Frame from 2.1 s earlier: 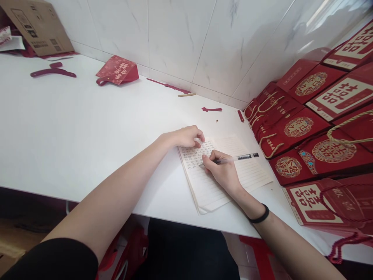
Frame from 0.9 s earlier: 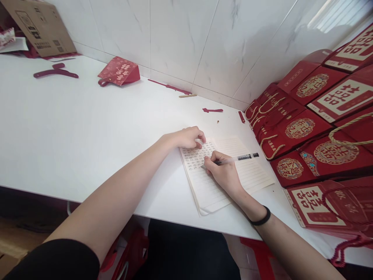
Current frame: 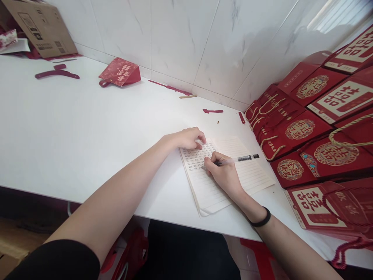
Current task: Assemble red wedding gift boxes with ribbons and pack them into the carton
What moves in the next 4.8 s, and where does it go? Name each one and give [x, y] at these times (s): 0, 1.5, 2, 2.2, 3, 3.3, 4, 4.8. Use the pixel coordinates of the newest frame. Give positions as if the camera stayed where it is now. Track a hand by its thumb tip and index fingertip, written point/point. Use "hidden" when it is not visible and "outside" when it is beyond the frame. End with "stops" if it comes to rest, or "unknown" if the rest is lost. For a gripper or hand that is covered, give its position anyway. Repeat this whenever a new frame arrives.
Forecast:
clear pen with black grip: [234, 159] [262, 156] [235, 157] [233, 157] [233, 151] [235, 155] [252, 158] hidden
small red patterned gift box with strap: [121, 73] [121, 73] [121, 73] [121, 73] [157, 90] [213, 114] [214, 114] [213, 154]
left hand: [201, 148]/[204, 145] [200, 139]/[200, 135] [119, 103]/[122, 99] [124, 97]/[123, 96] [151, 62]/[154, 60] [206, 87]/[207, 78] [225, 133]/[233, 132] [233, 113]/[229, 112]
right hand: [206, 159]/[215, 169] [239, 137]/[237, 148] [226, 144]/[226, 153] [224, 145]/[224, 154] [236, 141]/[234, 137] [244, 149]/[240, 129] [233, 111]/[225, 112] [228, 132]/[232, 129]

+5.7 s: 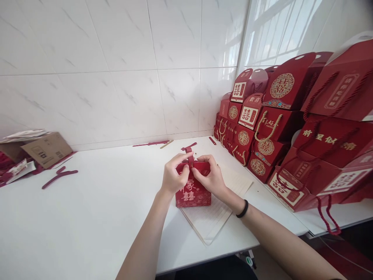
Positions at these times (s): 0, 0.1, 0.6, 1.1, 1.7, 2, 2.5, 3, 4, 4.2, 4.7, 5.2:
right hand: [194, 168]/[198, 161] [195, 168]/[199, 161] [195, 168]/[198, 165] [196, 167]/[198, 164] [197, 167]/[198, 164] [197, 167]/[198, 164] [198, 165]/[198, 164] [199, 166]/[197, 163] [198, 165]/[197, 166] [198, 165]/[197, 166] [199, 169]/[200, 169] [198, 167]/[198, 167]

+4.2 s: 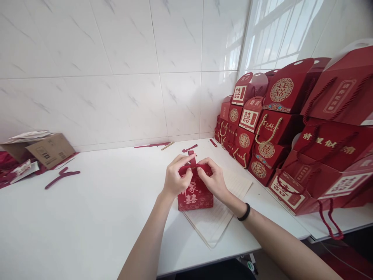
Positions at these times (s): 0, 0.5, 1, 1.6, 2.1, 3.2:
left hand: [188, 169]/[199, 156] [192, 172]/[199, 158] [189, 169]/[192, 158] [191, 168]/[192, 159] [192, 169]/[193, 163] [192, 169]/[194, 164]

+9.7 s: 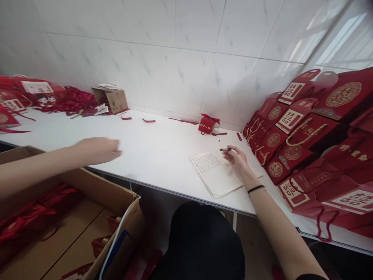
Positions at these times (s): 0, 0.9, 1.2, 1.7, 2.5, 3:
clear pen with black grip: [228, 150] [232, 159] [230, 160] [229, 160] [229, 160] [244, 153]
left hand: [143, 150]/[141, 149] [212, 156]/[211, 153] [212, 156]/[211, 154] [212, 156]/[211, 153] [212, 156]/[211, 153] [205, 144]/[205, 146]
right hand: [226, 151]/[227, 148] [213, 158]/[220, 163] [214, 162]/[220, 166] [213, 162]/[221, 166] [215, 163]/[221, 166] [230, 146]/[230, 153]

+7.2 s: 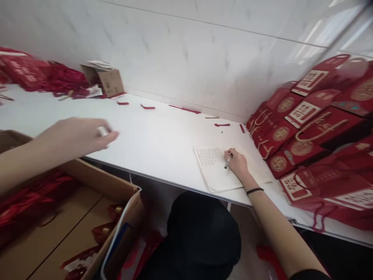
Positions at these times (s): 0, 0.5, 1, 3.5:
clear pen with black grip: [228, 160] [232, 158] [242, 157] hidden
left hand: [134, 134]/[128, 133] [220, 147]/[219, 149] [217, 150]/[219, 151] [215, 153]/[216, 153]
right hand: [227, 153]/[227, 157] [230, 146]/[230, 149] [219, 153]/[227, 161] unknown

